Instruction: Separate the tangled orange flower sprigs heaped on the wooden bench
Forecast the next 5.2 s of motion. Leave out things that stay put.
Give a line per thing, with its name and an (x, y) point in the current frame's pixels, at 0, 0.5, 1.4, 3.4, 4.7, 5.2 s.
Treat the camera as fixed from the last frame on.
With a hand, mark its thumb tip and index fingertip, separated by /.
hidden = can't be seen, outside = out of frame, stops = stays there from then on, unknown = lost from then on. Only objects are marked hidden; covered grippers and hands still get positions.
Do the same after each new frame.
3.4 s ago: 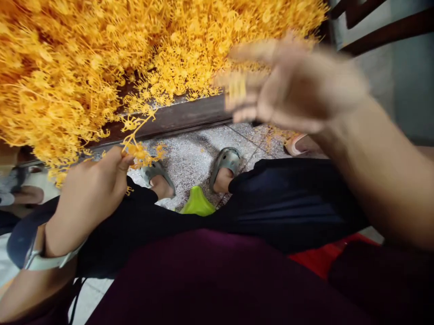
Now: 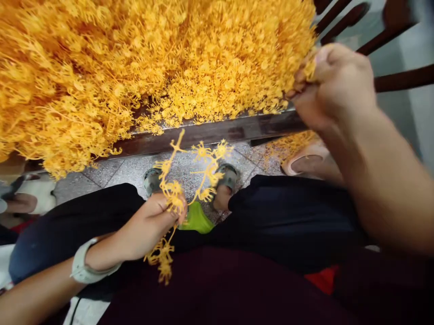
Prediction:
orange flower sprig: (174, 194) (145, 169) (151, 181) hidden hidden hidden
left hand: (185, 199)/(178, 217) (159, 173)/(157, 193) (166, 192)/(158, 205) unknown
right hand: (288, 67)/(298, 86) (276, 63)/(250, 87) (235, 110)/(240, 120) (287, 65)/(238, 96) (247, 195)/(250, 191) (241, 94)/(236, 109)

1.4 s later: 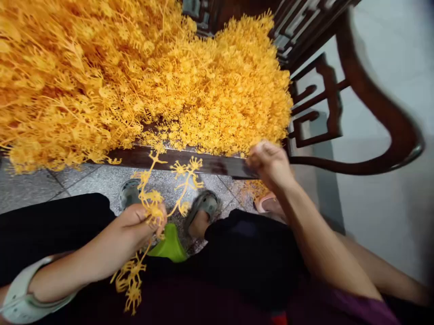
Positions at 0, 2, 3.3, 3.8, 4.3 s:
orange flower sprig: (153, 206) hidden hidden hidden (170, 226)
right hand: (240, 158)/(242, 166) (296, 157)/(259, 163) (241, 237)/(243, 232) (254, 154)/(248, 164) (216, 206)/(209, 199)

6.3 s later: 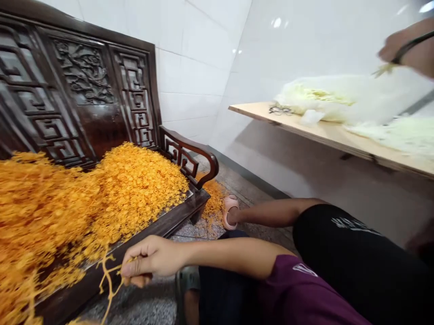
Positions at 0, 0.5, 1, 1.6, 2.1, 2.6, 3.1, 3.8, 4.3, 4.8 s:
orange flower sprig: (110, 291) (84, 314) outside (94, 303) (104, 262) (110, 282) (120, 286) (115, 293) (121, 297) (125, 300)
right hand: (112, 289)/(121, 289) (189, 311)/(186, 303) (122, 243)/(117, 256) (98, 266)/(103, 232) (136, 199)/(141, 205) outside/(166, 306) (114, 223)/(118, 229) (106, 241)/(119, 237) outside/(181, 306) (102, 284)/(112, 278)

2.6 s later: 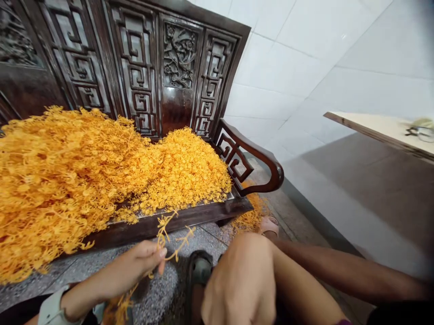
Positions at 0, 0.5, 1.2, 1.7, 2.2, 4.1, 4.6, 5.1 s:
orange flower sprig: (163, 237) (168, 245) (169, 249) (169, 253) (168, 257) hidden (164, 251) (166, 235)
left hand: (169, 246)/(161, 271) (176, 255)/(166, 281) (172, 262)/(166, 291) unknown
right hand: outside/(229, 299) (183, 194)/(181, 200) (176, 207)/(180, 207) outside/(263, 319) (165, 238)/(168, 236) (207, 169)/(199, 171) (205, 178)/(197, 180) (193, 183)/(192, 187)

